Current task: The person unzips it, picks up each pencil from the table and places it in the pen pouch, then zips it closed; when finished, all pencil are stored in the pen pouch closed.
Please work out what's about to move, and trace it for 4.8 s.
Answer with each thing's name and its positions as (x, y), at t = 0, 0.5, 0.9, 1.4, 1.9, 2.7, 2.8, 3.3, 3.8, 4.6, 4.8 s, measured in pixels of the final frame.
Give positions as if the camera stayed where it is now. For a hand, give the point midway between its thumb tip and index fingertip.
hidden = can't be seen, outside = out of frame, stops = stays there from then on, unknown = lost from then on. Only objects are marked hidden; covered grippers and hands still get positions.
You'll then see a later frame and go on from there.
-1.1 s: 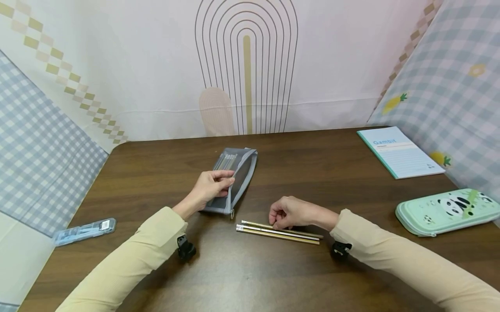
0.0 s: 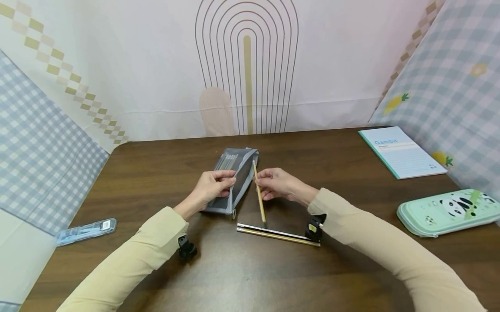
yellow pencil: (259, 192) (242, 186) hidden hidden hidden hidden hidden hidden hidden hidden hidden
black and silver pencil: (278, 232) (278, 232) (278, 232) (278, 232) (278, 232) (278, 224) (276, 216) (266, 196) (245, 186) hidden hidden
right hand: (257, 182) (245, 174) (253, 180) (274, 224) (275, 230) (276, 221) (275, 213) (264, 188) (248, 175) (272, 227) (272, 232)

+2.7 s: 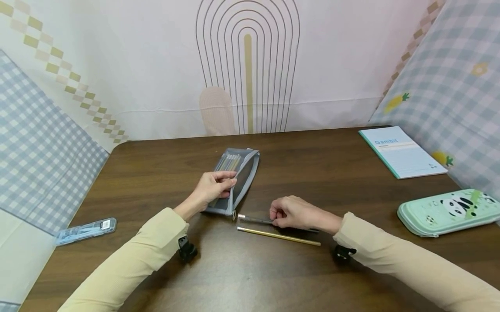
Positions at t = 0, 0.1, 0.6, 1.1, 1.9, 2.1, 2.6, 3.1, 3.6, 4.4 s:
black and silver pencil: (279, 224) (277, 216) (267, 196) (246, 186) hidden hidden hidden hidden hidden hidden
yellow pencil: (279, 237) (279, 237) (279, 237) (279, 237) (279, 237) (279, 237) (278, 235) (275, 224) (258, 189) hidden
right hand: (277, 220) (276, 213) (265, 187) (248, 175) (272, 227) (273, 232) (275, 233) (273, 221) (258, 181) (274, 161)

